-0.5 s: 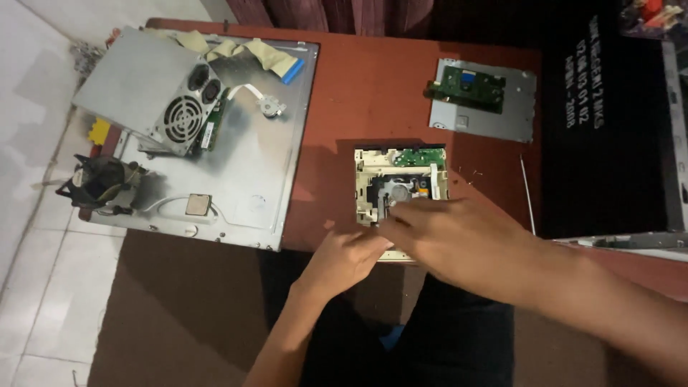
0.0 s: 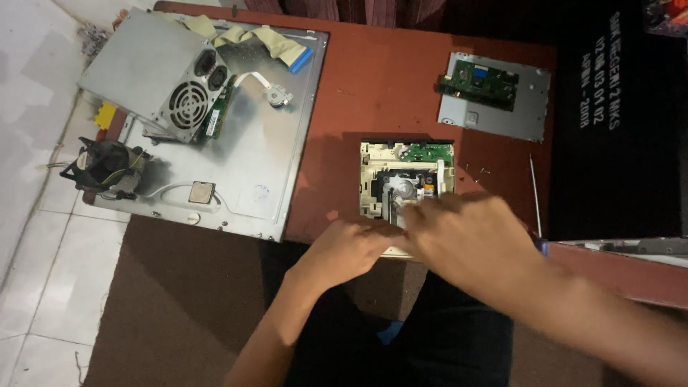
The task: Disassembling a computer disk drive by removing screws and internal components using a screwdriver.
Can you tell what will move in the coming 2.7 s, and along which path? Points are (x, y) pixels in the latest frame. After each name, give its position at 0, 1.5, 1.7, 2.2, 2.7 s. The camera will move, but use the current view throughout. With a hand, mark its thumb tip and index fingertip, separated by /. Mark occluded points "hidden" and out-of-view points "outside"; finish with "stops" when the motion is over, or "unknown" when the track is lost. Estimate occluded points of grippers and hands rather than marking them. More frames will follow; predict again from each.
small screwdriver with red and clear handle: hidden (462, 222) (434, 209) (423, 206) (415, 227)
left hand: (380, 243)/(384, 240) (400, 240)/(403, 234) (394, 240)/(396, 230) (391, 239)/(393, 233) (390, 242)/(391, 238)
right hand: (400, 231)/(435, 232) (460, 227)/(467, 212) (437, 220)/(445, 192) (418, 222)/(419, 199) (410, 239)/(411, 217)

